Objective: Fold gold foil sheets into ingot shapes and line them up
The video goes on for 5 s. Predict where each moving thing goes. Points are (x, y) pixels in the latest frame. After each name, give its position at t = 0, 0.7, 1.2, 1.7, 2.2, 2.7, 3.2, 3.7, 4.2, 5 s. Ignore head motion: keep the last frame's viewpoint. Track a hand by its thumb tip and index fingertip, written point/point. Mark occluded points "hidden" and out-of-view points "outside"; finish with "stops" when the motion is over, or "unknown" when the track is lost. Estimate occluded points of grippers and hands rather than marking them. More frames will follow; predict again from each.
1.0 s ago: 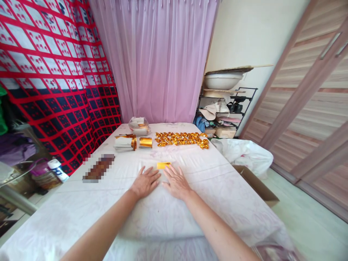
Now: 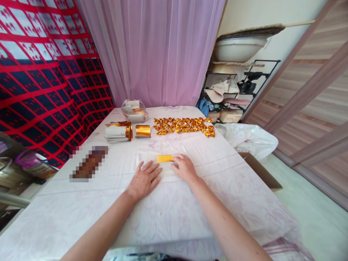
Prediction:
gold foil sheet: (165, 158) (166, 157) (165, 158) (166, 160) (167, 161) (164, 159) (167, 164) (169, 169) (173, 163) (166, 165)
left hand: (159, 178)/(162, 170) (160, 168)/(161, 162) (159, 170)/(161, 162) (159, 171)/(163, 166) (158, 170)/(160, 168) (158, 163)/(157, 163) (160, 164)/(154, 151) (170, 167)/(171, 158) (170, 160)/(170, 163) (162, 166)/(159, 164)
right hand: (172, 164)/(171, 161) (173, 165)/(172, 165) (174, 167)/(170, 164) (174, 168)/(171, 167) (182, 163)/(176, 160) (174, 163)/(174, 167) (174, 164)/(173, 166) (175, 167)/(170, 155) (175, 161)/(174, 149) (174, 163)/(178, 169)

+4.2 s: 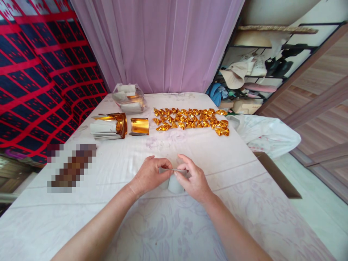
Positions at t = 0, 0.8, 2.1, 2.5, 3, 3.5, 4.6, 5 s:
gold foil sheet: (175, 178) (166, 177) (169, 176) (166, 178) (165, 177) (163, 178) stops
left hand: (171, 171)/(170, 174) (160, 178)/(157, 172) (168, 192)/(169, 177) (167, 194)/(166, 177) (164, 195)/(165, 175) (152, 188)/(160, 182) (156, 180)/(158, 175) (156, 177)/(159, 171)
right hand: (177, 172)/(177, 156) (175, 171)/(181, 180) (178, 186)/(178, 163) (184, 191)/(171, 178) (179, 183)/(169, 179) (172, 189)/(169, 183) (172, 174)/(172, 180) (173, 172)/(173, 176)

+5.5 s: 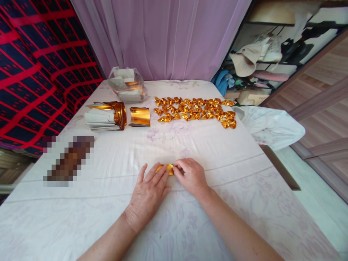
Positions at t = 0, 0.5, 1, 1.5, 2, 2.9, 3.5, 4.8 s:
left hand: (169, 184)/(170, 171) (176, 194)/(173, 173) (177, 195)/(172, 174) (176, 194)/(172, 174) stops

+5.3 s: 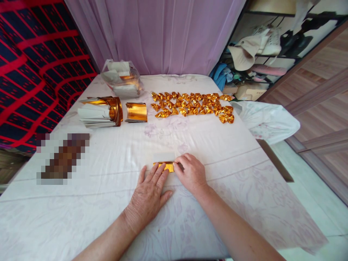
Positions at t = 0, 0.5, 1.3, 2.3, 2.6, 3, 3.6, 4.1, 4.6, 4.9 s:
left hand: (171, 189)/(168, 171) (170, 188)/(168, 171) (171, 189)/(169, 171) (171, 189)/(168, 171) (171, 189)/(169, 171) (172, 190)/(169, 171) (172, 190)/(170, 171) (164, 194)/(167, 172) (153, 193)/(158, 173) (156, 194)/(160, 173)
right hand: (176, 162)/(176, 165) (176, 163)/(172, 164) (176, 167)/(171, 167) (178, 169)/(174, 166) (182, 165)/(177, 164) (177, 162)/(176, 165) (173, 166)/(172, 165) (172, 167)/(172, 165) (173, 167)/(172, 165) (164, 168)/(173, 166)

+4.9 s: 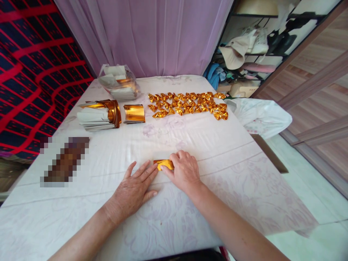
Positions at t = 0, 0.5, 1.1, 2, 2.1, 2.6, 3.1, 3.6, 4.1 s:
left hand: (157, 191)/(160, 171) (153, 190)/(158, 171) (164, 188)/(166, 171) (168, 181)/(168, 162) (167, 182)/(169, 162) (162, 181)/(166, 164) (159, 181)/(164, 166) (155, 177)/(159, 167) (157, 175)/(160, 166)
right hand: (164, 166)/(172, 163) (173, 167)/(173, 162) (172, 167)/(173, 162) (165, 175)/(163, 158) (165, 174)/(164, 158) (169, 174)/(169, 157) (171, 174)/(169, 158) (166, 174)/(168, 157) (170, 170)/(174, 155)

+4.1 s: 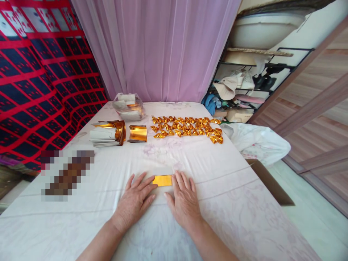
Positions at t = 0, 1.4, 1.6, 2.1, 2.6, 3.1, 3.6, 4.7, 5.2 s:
left hand: (153, 196)/(157, 187) (160, 200)/(165, 189) (160, 200)/(164, 190) (159, 200)/(164, 190) (160, 200)/(165, 189) (159, 200)/(165, 189) (158, 195)/(163, 187) (159, 188)/(160, 188) (159, 186)/(159, 188)
right hand: (167, 192)/(171, 176) (165, 200)/(162, 182) (168, 196)/(168, 179) (173, 197)/(173, 179) (165, 201)/(164, 181) (172, 190)/(168, 181) (166, 188)/(164, 188) (171, 187)/(167, 190) (170, 185)/(170, 189)

